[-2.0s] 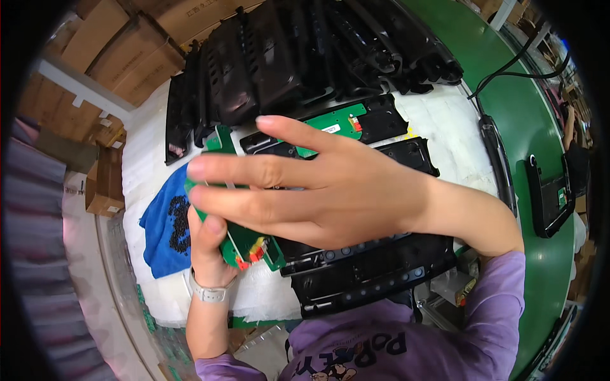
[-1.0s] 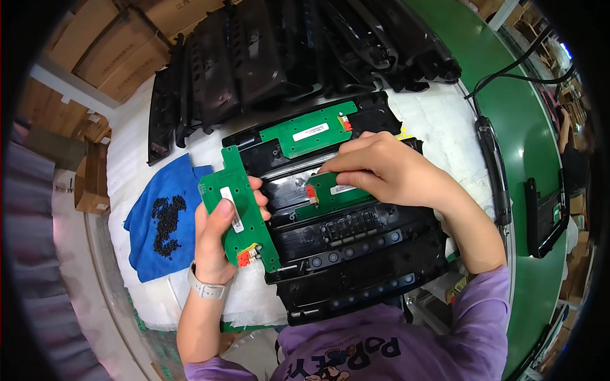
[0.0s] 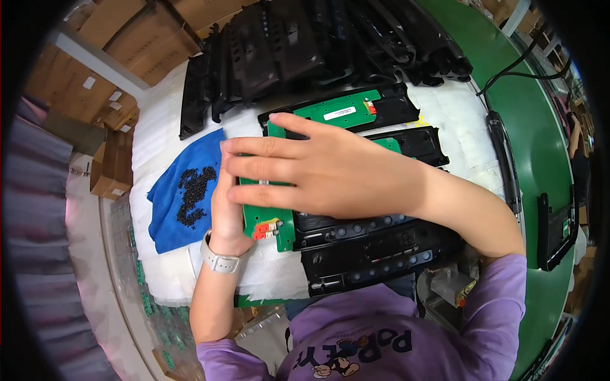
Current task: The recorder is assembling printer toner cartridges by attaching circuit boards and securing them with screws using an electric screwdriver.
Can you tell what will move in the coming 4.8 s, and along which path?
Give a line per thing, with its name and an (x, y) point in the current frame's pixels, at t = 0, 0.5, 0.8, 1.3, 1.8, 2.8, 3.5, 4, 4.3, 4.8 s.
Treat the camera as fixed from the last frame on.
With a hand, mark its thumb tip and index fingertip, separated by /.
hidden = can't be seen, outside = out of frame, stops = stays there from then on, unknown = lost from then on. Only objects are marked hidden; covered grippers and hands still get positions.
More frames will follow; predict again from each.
green circuit board with white label: (265, 205) (253, 200) (262, 211) (382, 206) (373, 210) (377, 203) stops
green circuit board with white label: hidden hidden (272, 240) (274, 200) (300, 217) (378, 261) (393, 258) (392, 255) (392, 253) (396, 250)
left hand: (217, 147)/(261, 140) (214, 164)/(240, 135) (218, 162)/(261, 151) (238, 150)/(305, 160) unknown
right hand: (286, 188)/(245, 186) (273, 200)/(242, 191) (288, 198)/(272, 188) (399, 191)/(393, 183) (395, 202)/(388, 183) (400, 243)/(396, 228) (416, 254)/(416, 242) (410, 275)/(414, 252) (411, 271)/(413, 248) (413, 267)/(420, 246)

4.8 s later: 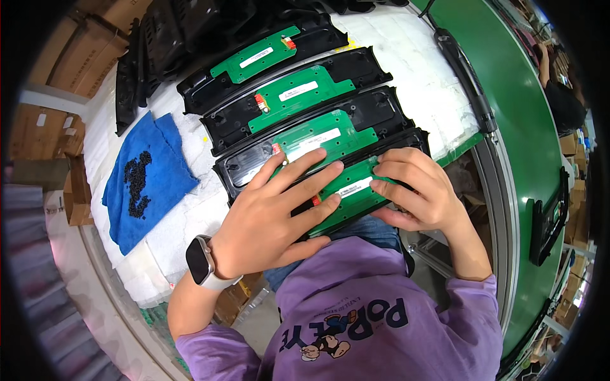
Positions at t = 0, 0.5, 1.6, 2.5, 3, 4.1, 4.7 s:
green circuit board with white label: (350, 191) (336, 195) stops
black corded electric screwdriver: (466, 76) (466, 76) (470, 76) hidden hidden outside outside
handful of small black screws: hidden hidden (135, 175) (243, 92) (238, 95) hidden hidden
left hand: (321, 240)/(333, 204) (298, 224)/(293, 188) (124, 156)/(136, 156) (223, 88)/(237, 92) (233, 98)/(237, 94) (175, 85)/(189, 81) (187, 86)/(193, 83)
right hand: (381, 209)/(381, 182) (368, 210)/(366, 183) (457, 66)/(464, 61) unknown

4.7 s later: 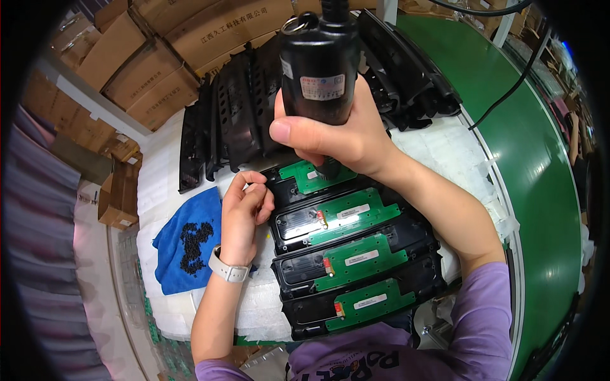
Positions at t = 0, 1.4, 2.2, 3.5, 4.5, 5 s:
black corded electric screwdriver: (322, 95) (332, 89) (336, 99) (315, 124) (413, 78) (381, 81)
handful of small black screws: hidden hidden hidden hidden (299, 201) (308, 211)
left hand: (261, 181)/(266, 180) (292, 205)/(302, 189) (292, 203)/(302, 189) (290, 203)/(296, 193) (290, 197)/(299, 205) (301, 206)/(304, 210)
right hand: (273, 131)/(291, 132) (280, 139)/(284, 118) (283, 157)/(286, 132) (269, 170)/(274, 137) (419, 25)/(352, 29) (365, 35)/(328, 57)

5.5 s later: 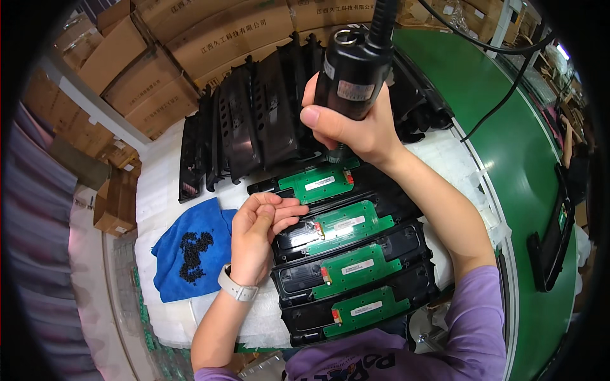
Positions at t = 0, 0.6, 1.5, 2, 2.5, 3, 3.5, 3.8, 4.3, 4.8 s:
black corded electric screwdriver: (350, 93) (334, 82) (406, 95) (399, 115) (403, 115) (379, 90) (352, 85) (325, 93) (381, 86) (404, 111)
left hand: (273, 200)/(281, 198) (275, 195)/(286, 202) (294, 209)/(305, 209) (294, 212)/(307, 213) (296, 215)/(305, 212) (267, 196)/(281, 197) (263, 195)/(266, 187) (256, 188)/(261, 184) (270, 201)/(273, 190) (296, 224)/(298, 215)
right hand: (302, 111)/(313, 112) (297, 92)/(311, 104) (411, 56)/(347, 67) (383, 107)/(334, 106) (384, 104)/(341, 104) (350, 61)/(325, 77) (313, 85)/(323, 97) (289, 107)/(305, 114) (347, 75)/(325, 85) (411, 69)/(352, 78)

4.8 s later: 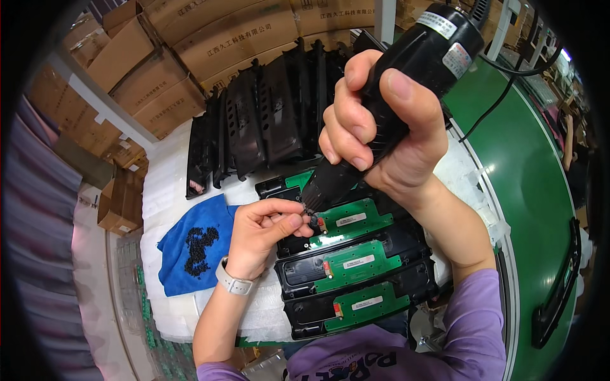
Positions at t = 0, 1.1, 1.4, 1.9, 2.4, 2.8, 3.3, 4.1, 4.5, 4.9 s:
black corded electric screwdriver: (393, 107) (313, 111) (305, 116) (295, 120) (368, 102) (371, 106) (326, 110) (289, 136) (355, 126) (366, 117)
handful of small black screws: (311, 219) hidden hidden hidden (290, 202) (291, 206) hidden hidden (281, 211) (292, 202)
left hand: (299, 218)/(300, 210) (260, 184)/(272, 184) (266, 188)/(275, 190) (282, 192)/(285, 194) (287, 199)/(284, 197) (291, 207)/(287, 206) (258, 182)/(281, 186) (251, 189)/(261, 182) (262, 183)/(298, 182) (276, 192)/(302, 192)
right hand: (397, 70)/(347, 79) (274, 132)/(286, 132) (268, 143)/(279, 135) (264, 149)/(279, 141) (373, 62)/(325, 70) (373, 68)/(327, 76) (288, 120)/(294, 128) (257, 169)/(271, 159) (358, 104)/(315, 105) (372, 91)/(328, 96)

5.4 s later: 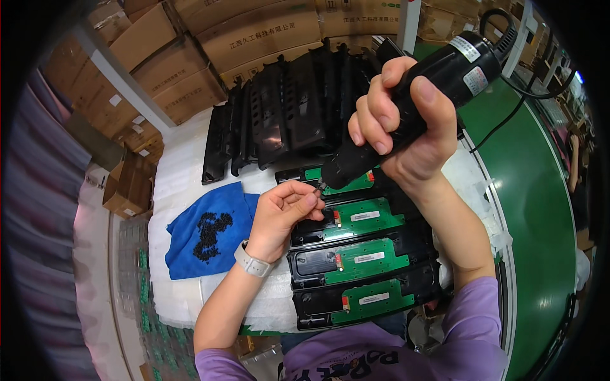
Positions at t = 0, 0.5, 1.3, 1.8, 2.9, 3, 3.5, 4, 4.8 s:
black corded electric screwdriver: (400, 112) (402, 109) (384, 91) (352, 102) (374, 94) (406, 85) (422, 92) (423, 92) (421, 120)
left hand: (313, 195)/(317, 193) (319, 202)/(319, 196) (323, 200)/(321, 173) (324, 204)/(327, 187) (315, 203)/(320, 186) (272, 195)/(271, 186) (202, 229)/(199, 229) (242, 188)/(253, 186) (308, 200)/(320, 201)

